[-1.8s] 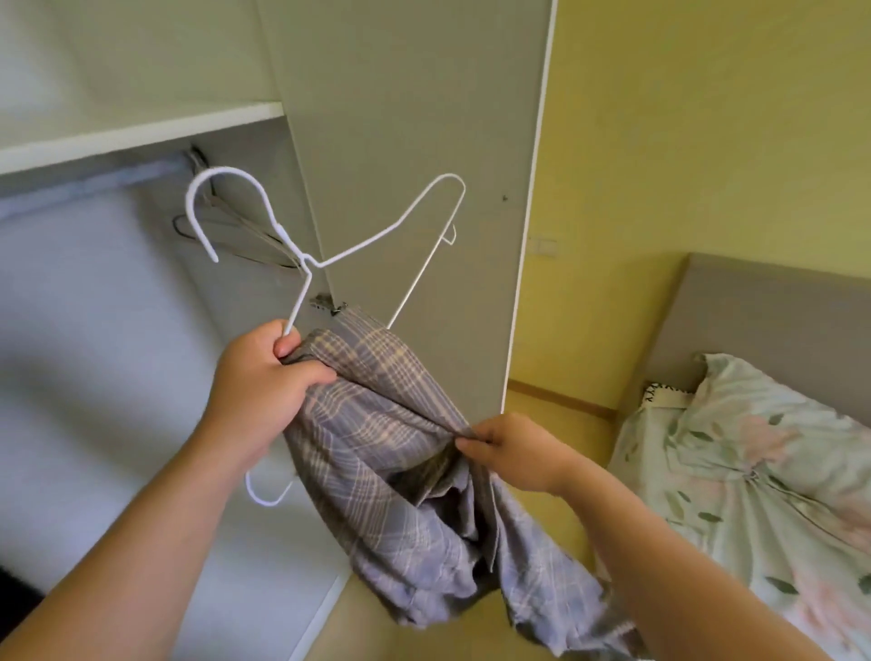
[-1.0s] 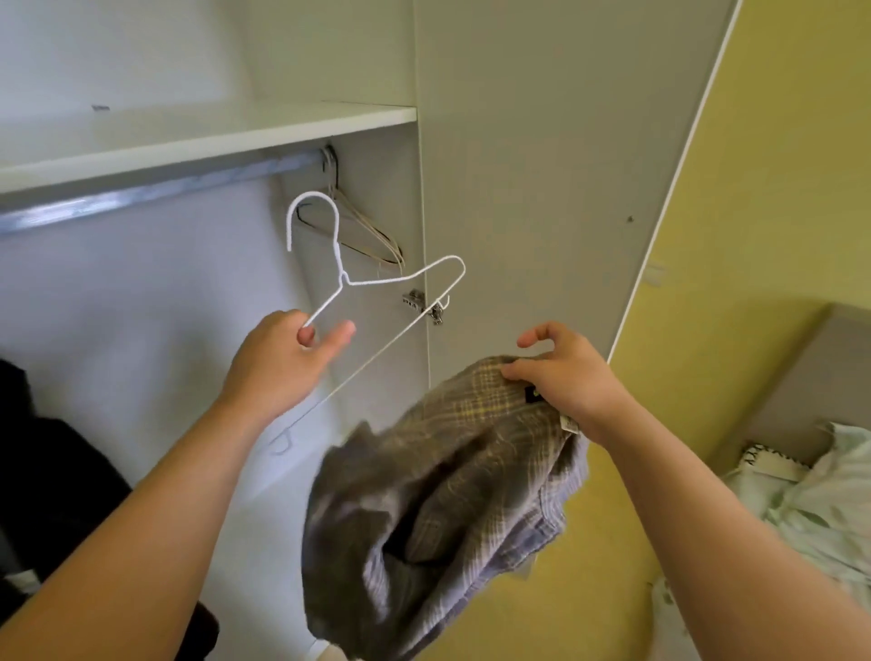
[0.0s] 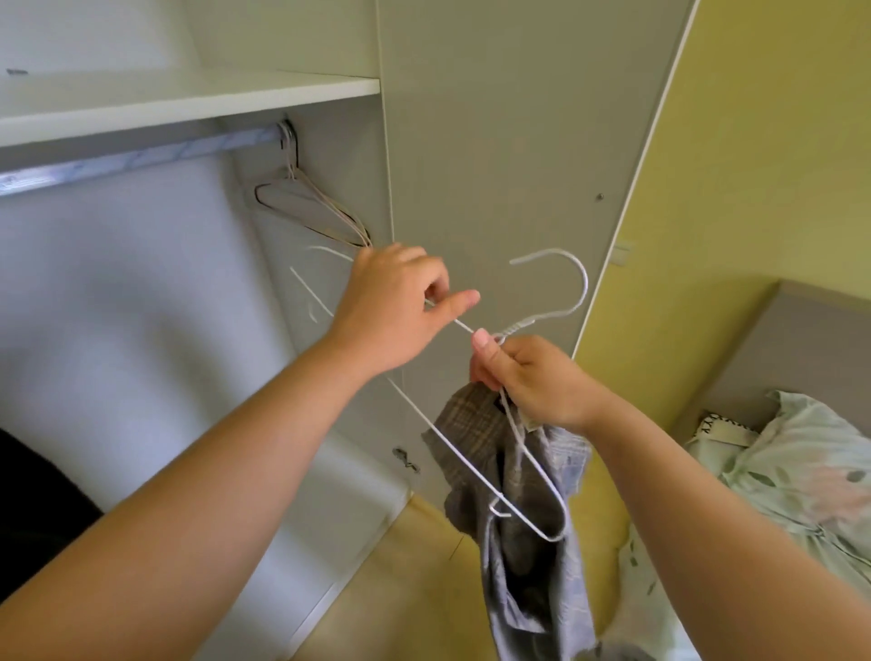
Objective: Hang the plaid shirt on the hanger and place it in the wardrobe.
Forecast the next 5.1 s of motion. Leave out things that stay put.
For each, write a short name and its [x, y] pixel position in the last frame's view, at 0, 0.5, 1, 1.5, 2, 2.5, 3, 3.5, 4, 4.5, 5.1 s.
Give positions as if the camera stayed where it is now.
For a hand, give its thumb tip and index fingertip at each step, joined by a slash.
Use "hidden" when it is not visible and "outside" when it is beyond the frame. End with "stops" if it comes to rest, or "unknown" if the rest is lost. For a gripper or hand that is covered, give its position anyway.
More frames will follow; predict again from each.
gray plaid shirt: [524, 525] [487, 493] [540, 518] [590, 543] [564, 488] [543, 491] [541, 477] [545, 462] [544, 470] [540, 472] [537, 476]
white wire hanger: [449, 375] [535, 361] [551, 376] [646, 459] [635, 468] [589, 430] [587, 412] [582, 399] [572, 391] [590, 411] [606, 422]
left hand: [471, 291]/[436, 302] [473, 465]/[456, 442] [508, 495]/[517, 449] [511, 401]/[504, 405] [480, 334]/[488, 339] [561, 424]/[561, 425] [544, 406]/[543, 329] [520, 332]/[524, 338] [543, 322]/[551, 326] [566, 333]/[548, 322] [578, 353]/[574, 339]
right hand: [470, 333]/[485, 391] [563, 300]/[550, 364] [599, 313]/[589, 386] [684, 373]/[707, 452] [643, 394]/[712, 442] [597, 360]/[643, 417] [588, 351]/[634, 409] [590, 343]/[626, 400] [590, 347]/[623, 399] [599, 349]/[641, 403] [600, 422]/[591, 394]

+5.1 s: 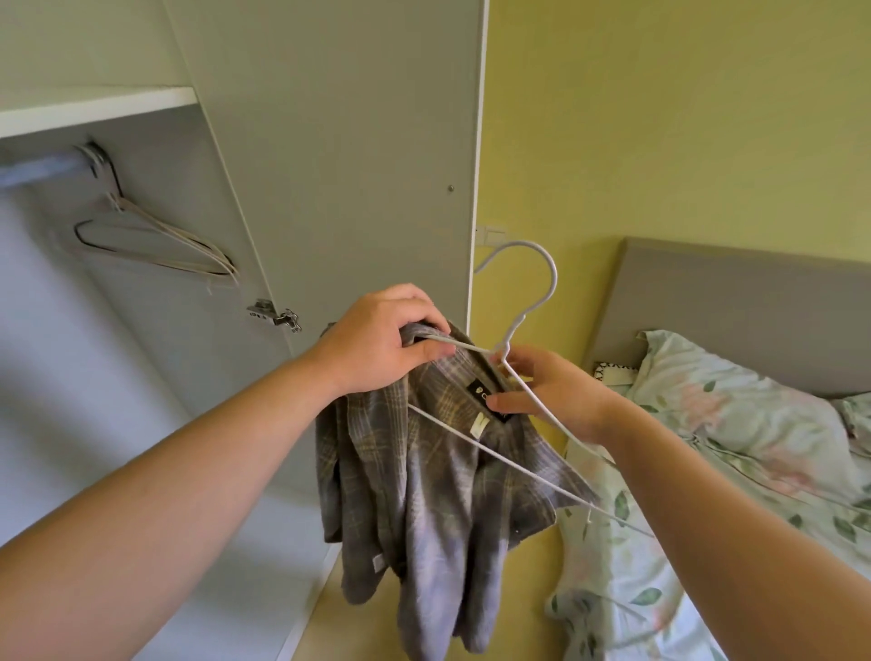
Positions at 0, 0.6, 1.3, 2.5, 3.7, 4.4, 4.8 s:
gray plaid shirt: [442, 477] [450, 490] [431, 484] [383, 467] [333, 473] [145, 415] [71, 350]
white wire hanger: [493, 406] [468, 416] [430, 408] [387, 373] [294, 364] [73, 332] [1, 275]
left hand: [454, 345]/[449, 333] [435, 354]/[428, 341] [411, 349]/[343, 362] [368, 322]/[296, 354] [194, 352]/[202, 356] outside outside
right hand: [491, 406]/[479, 381] [485, 445]/[491, 408] [556, 411]/[572, 365] [484, 335]/[490, 310] [314, 310]/[317, 302] [75, 280]/[93, 278] [9, 225]/[20, 224]

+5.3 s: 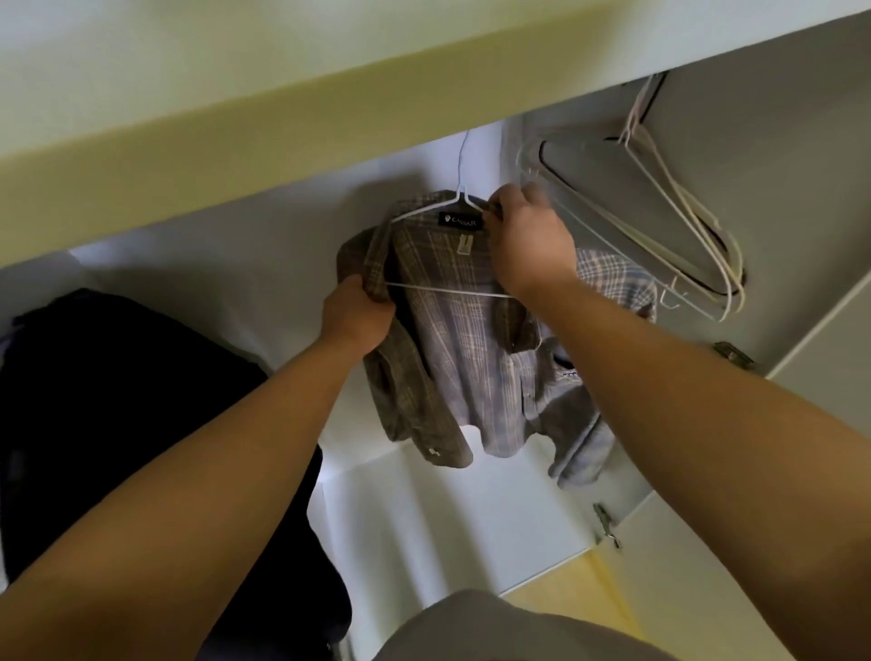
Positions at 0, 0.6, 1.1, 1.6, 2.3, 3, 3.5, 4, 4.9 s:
gray plaid shirt: [470, 334] [462, 333] [456, 332] [448, 339] [444, 348] [444, 343] stops
left hand: [394, 303]/[380, 301] [410, 337]/[395, 348] [403, 376]/[396, 380] [394, 379]/[387, 388] [425, 396]/[415, 383] [434, 352]/[445, 338] [435, 351]/[443, 340] [437, 354]/[444, 340] [442, 340]/[447, 334]
right hand: [491, 211]/[500, 208] [486, 357]/[517, 361] [521, 364]/[520, 368] [497, 410]/[500, 420] [481, 404]/[482, 415] [462, 364]/[463, 382] [456, 360]/[448, 372] [461, 370]/[450, 374] [455, 359]/[451, 368]

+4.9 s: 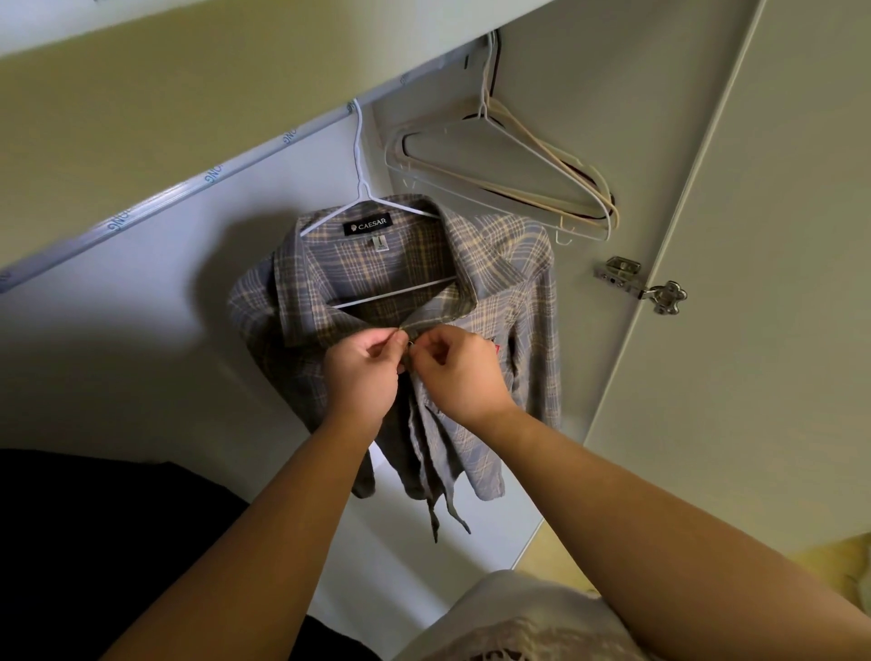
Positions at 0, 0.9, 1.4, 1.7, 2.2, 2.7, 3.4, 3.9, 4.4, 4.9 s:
left hand: [399, 336]/[399, 329] [407, 351]/[405, 333] [397, 391]/[395, 384] [439, 393]/[424, 390] [402, 383]/[391, 375] [394, 396]/[387, 393] [408, 395]/[413, 379] [408, 396]/[418, 386] stops
right hand: [420, 347]/[419, 358] [413, 391]/[429, 373] [440, 367]/[443, 378] [429, 360]/[427, 364] [429, 377]/[427, 385] [438, 385]/[433, 393] [433, 384]/[427, 392] [435, 390]/[429, 400] [438, 408]/[424, 399] [432, 403]/[434, 398]

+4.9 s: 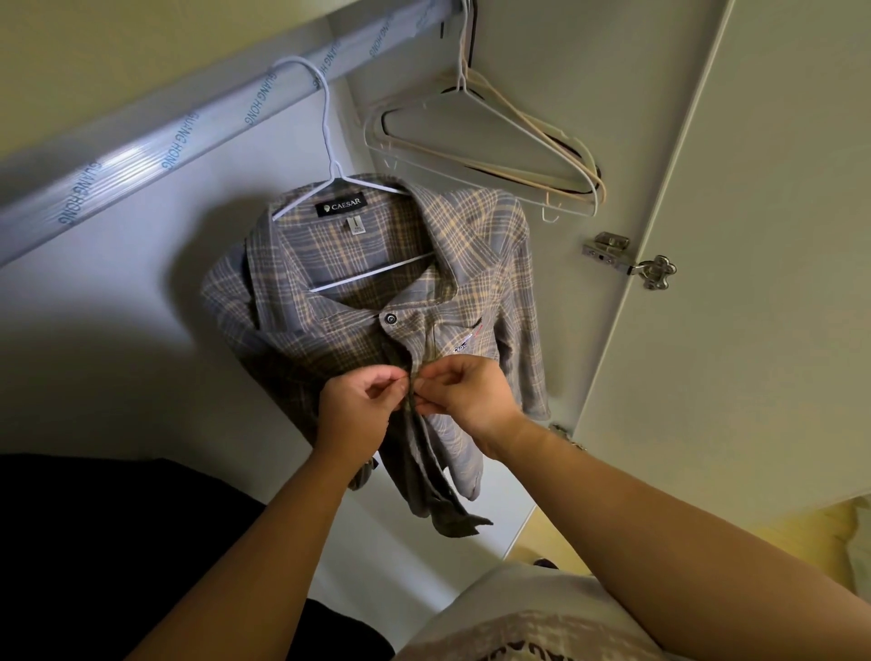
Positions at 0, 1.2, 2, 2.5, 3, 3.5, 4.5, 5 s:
left hand: [400, 384]/[404, 373] [395, 384]/[405, 379] [399, 368]/[399, 362] [404, 406]/[416, 401] [400, 375]/[398, 366] [401, 380]/[401, 363] [385, 370]/[382, 372] [406, 391]/[396, 393]
right hand: [419, 389]/[422, 384] [404, 387]/[409, 388] [416, 413]/[419, 399] [437, 366]/[444, 361] [428, 389]/[426, 384] [407, 385]/[411, 383] [449, 368]/[449, 377] [439, 376]/[434, 388]

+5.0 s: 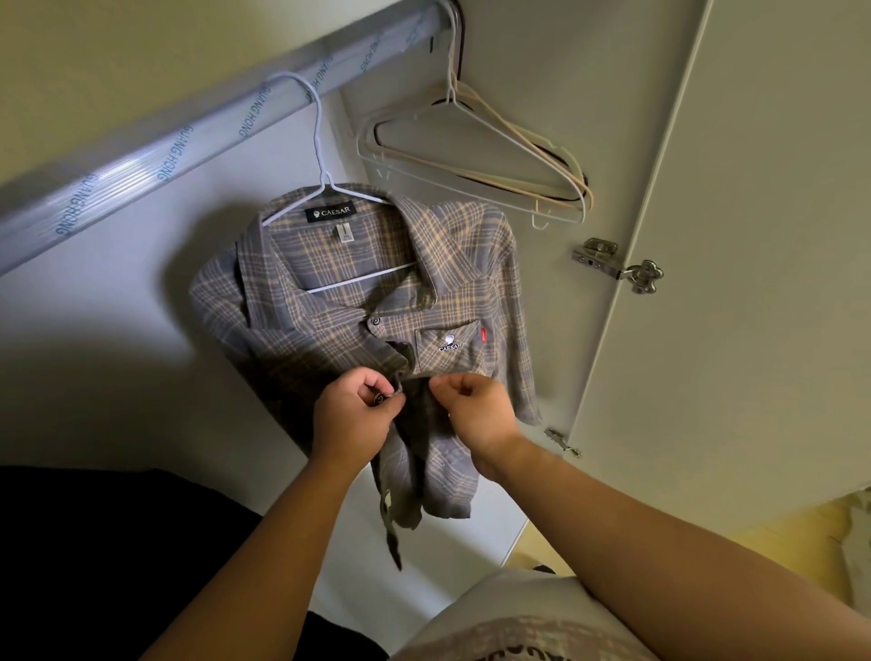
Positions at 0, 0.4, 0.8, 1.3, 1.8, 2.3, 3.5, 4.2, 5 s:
left hand: [400, 396]/[390, 398] [415, 405]/[404, 389] [408, 404]/[410, 395] [393, 398]/[410, 384] [403, 398]/[407, 386] [412, 403]/[411, 392] [412, 407]/[411, 398] [408, 404]/[412, 398] [424, 407]/[416, 398]
right hand: [433, 380]/[428, 393] [439, 377]/[436, 396] [431, 389]/[430, 405] [431, 405]/[426, 419] [431, 412]/[417, 414] [425, 420]/[422, 414] [417, 420]/[425, 420] [425, 416]/[425, 421] [436, 407]/[436, 418]

